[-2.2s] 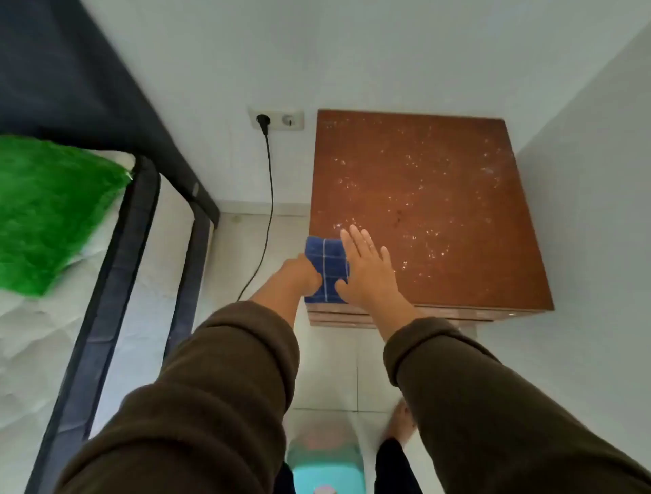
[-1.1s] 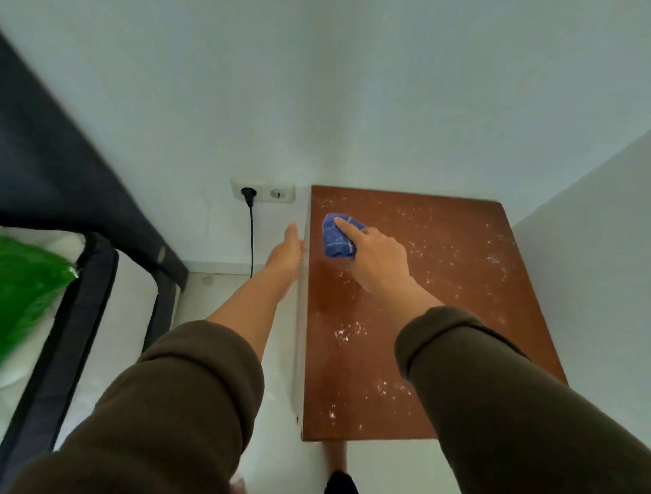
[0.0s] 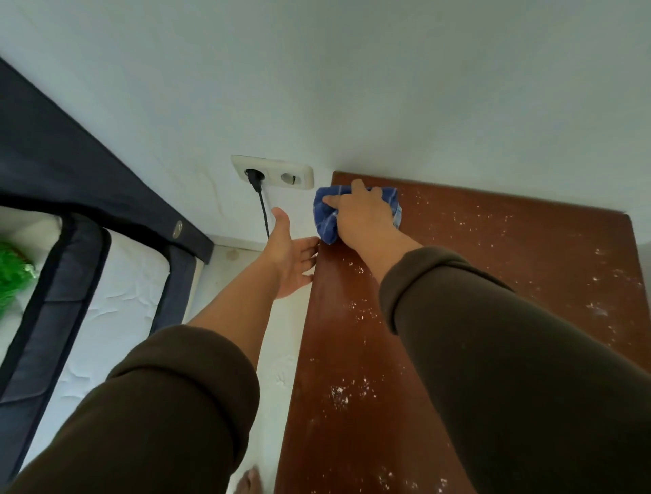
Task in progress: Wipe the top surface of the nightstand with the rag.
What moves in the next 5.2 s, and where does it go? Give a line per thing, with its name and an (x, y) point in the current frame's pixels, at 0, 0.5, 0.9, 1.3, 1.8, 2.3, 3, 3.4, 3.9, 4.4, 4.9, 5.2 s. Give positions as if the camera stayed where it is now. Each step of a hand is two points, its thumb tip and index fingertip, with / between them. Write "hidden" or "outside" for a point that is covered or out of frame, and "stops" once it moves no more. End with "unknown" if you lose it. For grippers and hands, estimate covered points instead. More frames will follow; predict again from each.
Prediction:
blue checked rag: (340, 210) (319, 340) (301, 473) outside outside (394, 271) (387, 192) (386, 189) (375, 231) (370, 329) (361, 480) outside
left hand: (280, 205)/(321, 245) (255, 299)/(301, 332) (247, 399)/(284, 431) (266, 449)/(293, 445) (277, 416)/(280, 418) (343, 319)/(337, 284) (343, 243)/(345, 204) (345, 243)/(347, 205) (341, 263)/(340, 225) (330, 339)/(338, 290) (320, 437)/(336, 382) (317, 470)/(337, 412)
right hand: (336, 217)/(330, 198) (313, 355)/(303, 324) (295, 490)/(289, 435) outside outside/(334, 458) (418, 264)/(391, 246) (390, 200)/(388, 170) (393, 185)/(392, 173) (380, 228)/(377, 211) (377, 333)/(366, 302) (364, 487)/(354, 439) outside

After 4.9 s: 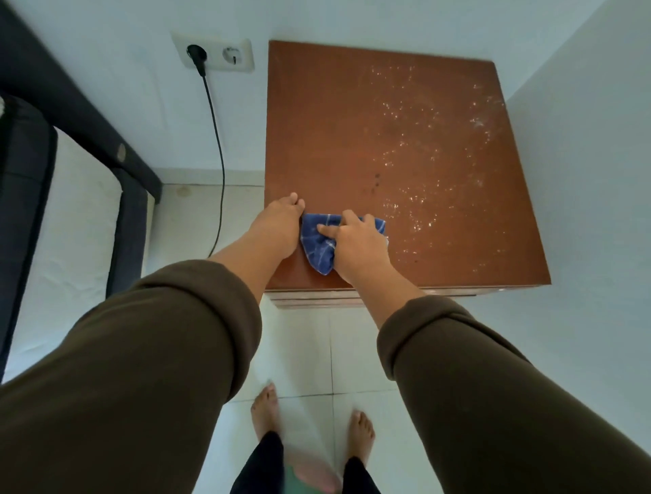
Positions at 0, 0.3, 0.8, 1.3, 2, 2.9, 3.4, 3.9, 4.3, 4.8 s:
blue checked rag: (328, 240) (332, 282) (353, 298) (368, 120) (353, 52) (351, 114) (365, 197) (375, 280) (386, 330) (402, 213)
left hand: (293, 228)/(299, 190) (294, 246)/(304, 207) (294, 255)/(300, 236) (309, 182)/(318, 148) (322, 118)/(323, 77) (329, 152)/(325, 108) (324, 204)/(332, 162) (331, 249)/(340, 206) (335, 272)/(345, 230) (331, 227)/(337, 213)
right hand: (331, 239)/(318, 216) (335, 287)/(325, 258) (359, 301)/(344, 275) (387, 115)/(370, 100) (363, 44)/(353, 35) (360, 102)/(347, 97) (375, 188)/(358, 173) (382, 281)/(366, 253) (396, 325)/(401, 333) (427, 202)/(399, 195)

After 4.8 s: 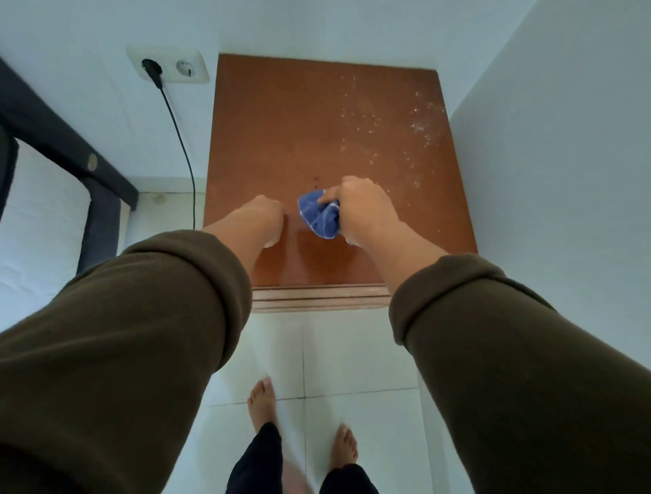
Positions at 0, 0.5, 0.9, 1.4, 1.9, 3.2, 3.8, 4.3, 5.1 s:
blue checked rag: (322, 214) (337, 75) (337, 66) (336, 82) (336, 130) (352, 290) (386, 210) (382, 90) (367, 78)
left hand: (266, 229)/(276, 216) (311, 143)/(307, 107) (311, 134)/(308, 82) (311, 133)/(306, 83) (309, 151)/(306, 113) (305, 201)/(311, 165) (320, 202)/(314, 181) (357, 143)/(343, 102) (356, 143)/(340, 86)
right hand: (343, 203)/(322, 198) (348, 61)/(340, 58) (345, 65)/(335, 51) (342, 86)/(329, 67) (342, 134)/(330, 113) (355, 300)/(347, 270) (398, 208)/(382, 185) (394, 78)/(380, 69) (374, 78)/(362, 64)

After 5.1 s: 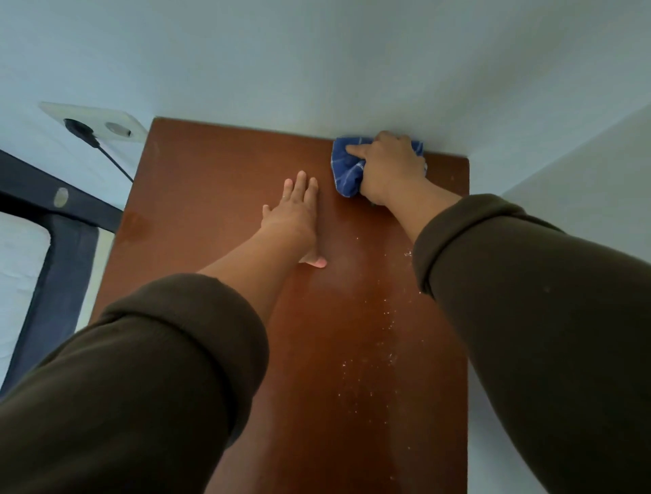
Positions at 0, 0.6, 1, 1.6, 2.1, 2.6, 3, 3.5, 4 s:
blue checked rag: (354, 166) (341, 260) (332, 351) (317, 490) outside (387, 417) (411, 237) (392, 166) (387, 185)
left hand: (320, 266)/(310, 175) (302, 271)/(302, 218) (284, 328)/(302, 273) (283, 367)/(302, 318) (290, 403)/(300, 343) (306, 354)/(315, 313) (353, 295)/(357, 216) (349, 297)/(358, 205) (347, 295)/(357, 204)
right hand: (362, 170)/(350, 142) (363, 250)/(349, 230) (353, 346)/(343, 317) (332, 491)/(330, 445) outside (410, 424)/(385, 382) (438, 227)/(420, 204) (414, 150)/(402, 145) (402, 184)/(391, 165)

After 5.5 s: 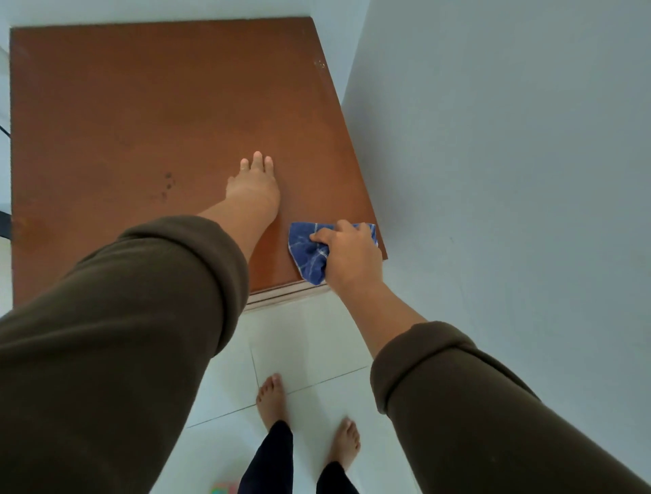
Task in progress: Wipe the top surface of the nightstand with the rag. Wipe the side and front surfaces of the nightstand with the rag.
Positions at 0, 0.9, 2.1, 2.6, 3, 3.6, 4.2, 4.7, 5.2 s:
blue checked rag: (315, 251) (332, 157) (295, 27) (309, 75) (331, 144) (360, 244) (393, 286) (382, 274) (381, 278)
left hand: (252, 186)/(265, 148) (257, 177)/(260, 144) (269, 112)/(261, 54) (276, 134)/(262, 62) (293, 170)/(278, 116) (292, 231)/(292, 186) (295, 268)/(302, 232) (324, 239)/(344, 218) (330, 242)/(340, 225)
right hand: (321, 249)/(314, 227) (356, 147)/(334, 135) (306, 17)/(299, 19) (316, 58)/(311, 57) (345, 137)/(326, 126) (377, 244)/(357, 220) (402, 295)/(402, 276) (385, 279)/(393, 253) (376, 292)/(398, 268)

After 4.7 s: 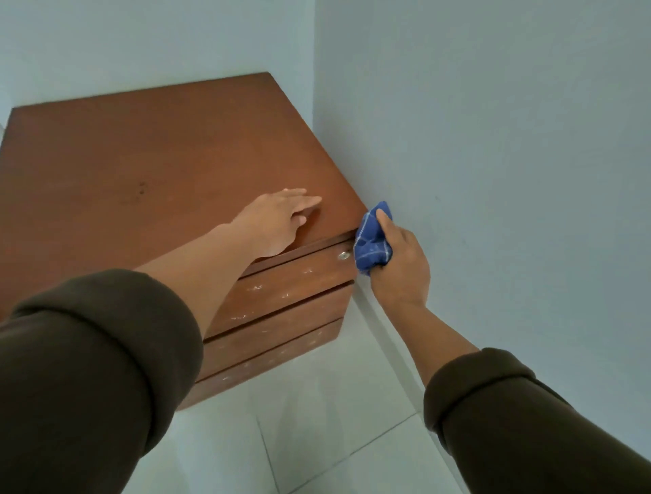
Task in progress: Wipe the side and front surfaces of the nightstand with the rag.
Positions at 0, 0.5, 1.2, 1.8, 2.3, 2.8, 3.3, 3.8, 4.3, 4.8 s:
blue checked rag: (372, 239) (375, 253) (326, 254) (210, 298) (109, 336) outside (59, 361) (65, 334) (63, 327) (62, 327)
wooden drawer with keyhole lock: (249, 297) (249, 297) (249, 297) (249, 297) (249, 297) (249, 297) (249, 297) (249, 297) (185, 316) (195, 324)
left hand: (302, 211)/(320, 191) (308, 213)/(318, 200) (234, 249)/(244, 236) (145, 285)/(156, 265) outside/(37, 304) outside/(17, 303) outside outside outside outside
right hand: (376, 242)/(377, 214) (375, 272)/(389, 235) (331, 276)/(332, 239) (221, 310)/(216, 281) (125, 347)/(118, 302) outside (48, 381)/(47, 347) (84, 337)/(71, 323) (77, 319)/(64, 317) (72, 316)/(60, 314)

